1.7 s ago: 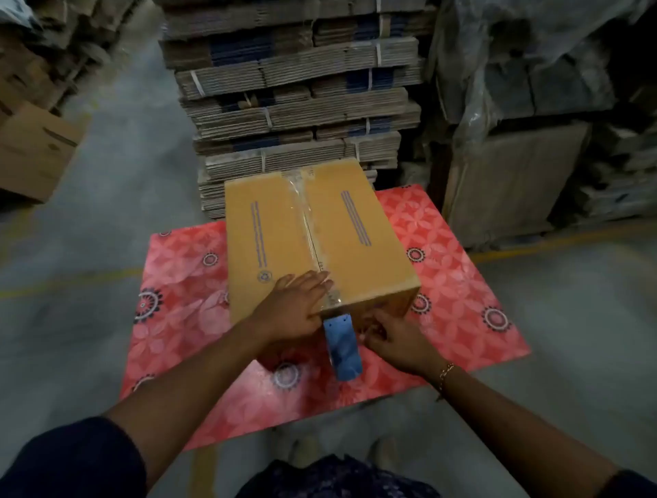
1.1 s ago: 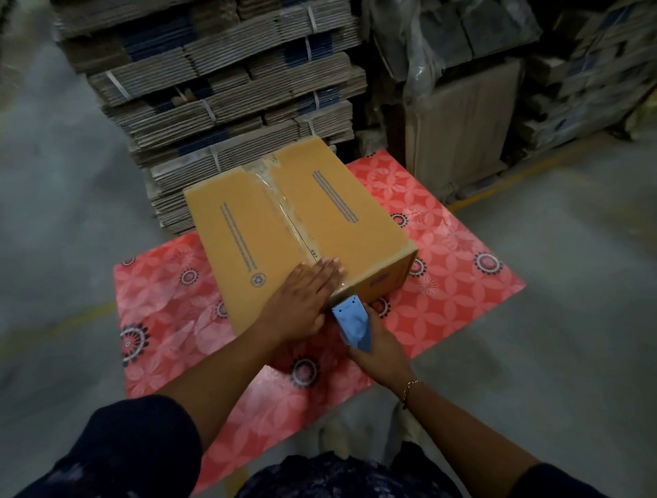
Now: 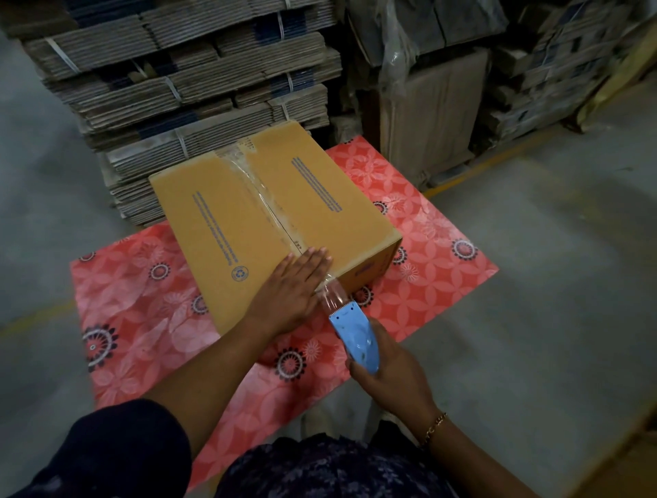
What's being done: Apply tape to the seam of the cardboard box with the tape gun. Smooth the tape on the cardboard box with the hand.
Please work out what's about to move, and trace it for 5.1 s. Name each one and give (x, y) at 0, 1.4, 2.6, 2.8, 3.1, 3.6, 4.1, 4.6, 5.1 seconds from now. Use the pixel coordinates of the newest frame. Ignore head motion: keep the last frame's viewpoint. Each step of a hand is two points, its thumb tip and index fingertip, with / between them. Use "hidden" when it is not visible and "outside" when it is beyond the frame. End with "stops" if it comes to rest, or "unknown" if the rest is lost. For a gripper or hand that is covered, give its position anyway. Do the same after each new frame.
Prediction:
blue tape gun with clear tape roll: (356, 337) (344, 332) (350, 327) stops
left hand: (321, 291)/(324, 255) (320, 276)/(323, 244) (319, 275)/(324, 244) (319, 276)/(324, 245) (317, 294)/(326, 244) (321, 271)/(325, 244) (319, 274)/(324, 244) (318, 288)/(323, 243) (319, 277)/(324, 243)
right hand: (347, 359)/(364, 316) (369, 343)/(340, 315) (341, 278)/(340, 282) (341, 278)/(340, 280) (337, 277)/(337, 279) (335, 274)/(337, 277) (347, 264)/(358, 248) (326, 273)/(334, 232) (341, 271)/(334, 234)

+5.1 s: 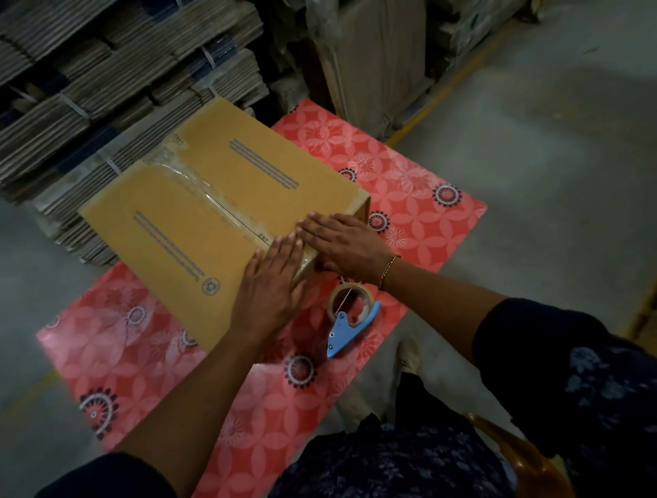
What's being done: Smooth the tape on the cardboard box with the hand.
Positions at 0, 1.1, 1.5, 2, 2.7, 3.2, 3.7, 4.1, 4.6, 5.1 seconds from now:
left hand: (301, 280)/(295, 241) (308, 275)/(295, 248) (316, 262)/(298, 246) (308, 289)/(299, 243) (315, 282)/(300, 243) (308, 271)/(297, 245) (308, 277)/(300, 247) (308, 277)/(298, 238) (296, 295)/(297, 241) (304, 285)/(277, 246)
right hand: (323, 264)/(303, 227) (338, 247)/(323, 199) (338, 249)/(324, 199) (342, 249)/(324, 200) (348, 247)/(324, 198) (350, 246)/(324, 200) (351, 248)/(323, 199) (352, 246)/(324, 198) (350, 252)/(322, 197) (298, 281)/(278, 229)

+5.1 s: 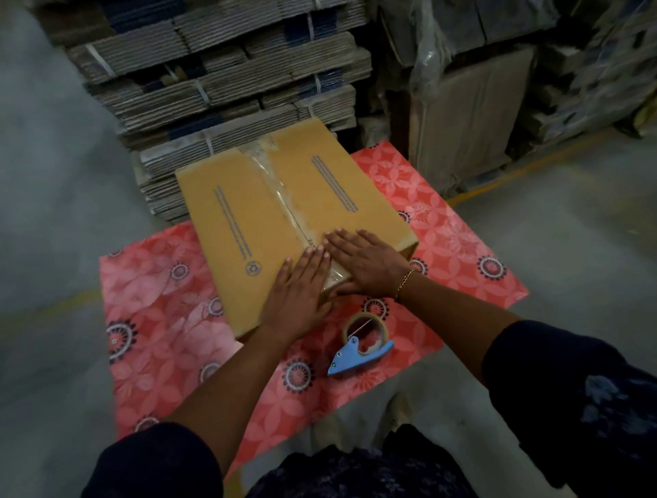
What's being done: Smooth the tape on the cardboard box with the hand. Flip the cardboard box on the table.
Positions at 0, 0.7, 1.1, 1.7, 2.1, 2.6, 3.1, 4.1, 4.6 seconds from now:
brown cardboard box: (291, 219) (291, 219) (299, 224) (241, 240) (200, 260) stops
blue tape gun with clear tape roll: (361, 346) (361, 346) (361, 346) (361, 346) (361, 346) (361, 346) (358, 346) (314, 227) (244, 195)
left hand: (333, 298)/(322, 256) (332, 301)/(297, 259) (256, 289)/(217, 292) (182, 321)/(178, 319) (135, 343)/(128, 344) (282, 327)/(275, 309) (332, 355)/(339, 374) (274, 207)/(329, 207) (227, 191)/(266, 187)
right hand: (330, 292)/(329, 241) (358, 280)/(350, 227) (373, 222)/(388, 205) (317, 235)/(329, 228) (275, 260)/(290, 246) (361, 286)/(370, 299) (371, 332)/(387, 338) (328, 177)/(312, 153) (283, 232)/(279, 259)

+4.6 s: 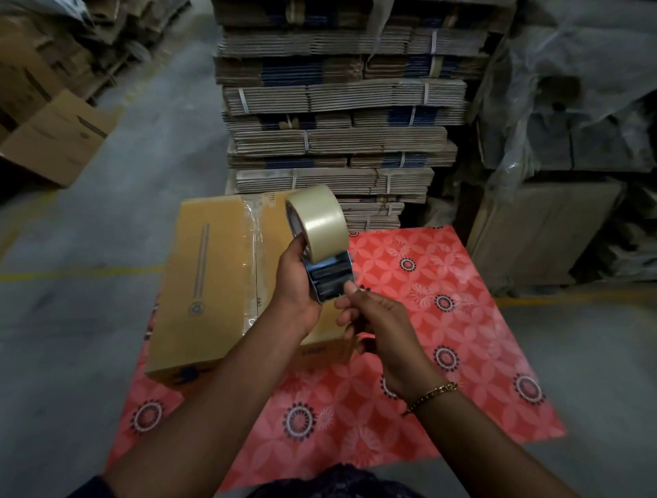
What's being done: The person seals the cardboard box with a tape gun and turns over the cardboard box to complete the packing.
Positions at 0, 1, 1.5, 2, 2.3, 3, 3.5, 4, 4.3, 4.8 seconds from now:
blue tape gun with clear tape roll: (322, 242) (327, 271) (330, 294) stops
left hand: (311, 235)/(343, 242) (316, 267)/(329, 273) (315, 288)/(311, 282) (309, 341)/(310, 336) (325, 350)/(326, 343) (323, 348)/(327, 344) (326, 349)/(326, 344) (327, 349)/(325, 348) (327, 347)/(327, 349) (334, 340)/(326, 347)
right hand: (347, 285)/(334, 307) (342, 336)/(340, 341) (340, 350)/(340, 357) (336, 352)/(334, 358) (338, 351)/(336, 358) (356, 356)/(356, 340) (351, 344)/(351, 344) (349, 344)/(349, 345) (350, 340)/(352, 345) (354, 334)/(356, 336)

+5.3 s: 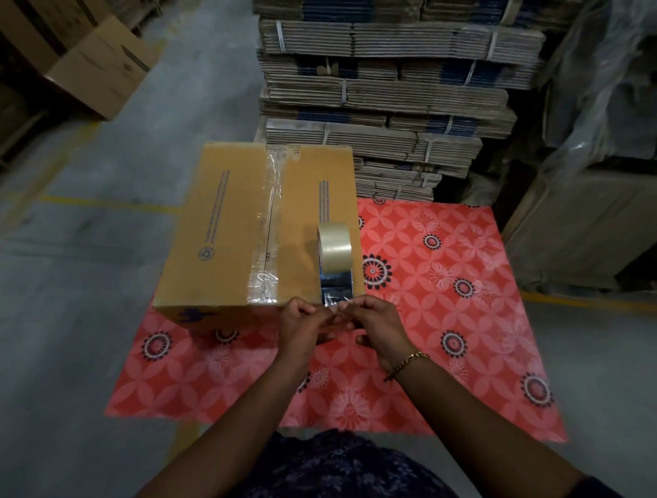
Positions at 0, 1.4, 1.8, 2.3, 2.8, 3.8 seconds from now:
blue tape gun with clear tape roll: (336, 263) (336, 263) (336, 263) (338, 265) (431, 261) (463, 275)
left hand: (335, 307)/(317, 310) (339, 315)/(339, 320) (330, 334)/(330, 337) (319, 261)/(340, 258) (432, 254)/(442, 256) (465, 255)/(478, 265)
right hand: (340, 304)/(341, 306) (353, 310)/(346, 311) (371, 307)/(366, 308) (354, 254)/(338, 247) (446, 263)/(435, 245) (480, 274)/(470, 267)

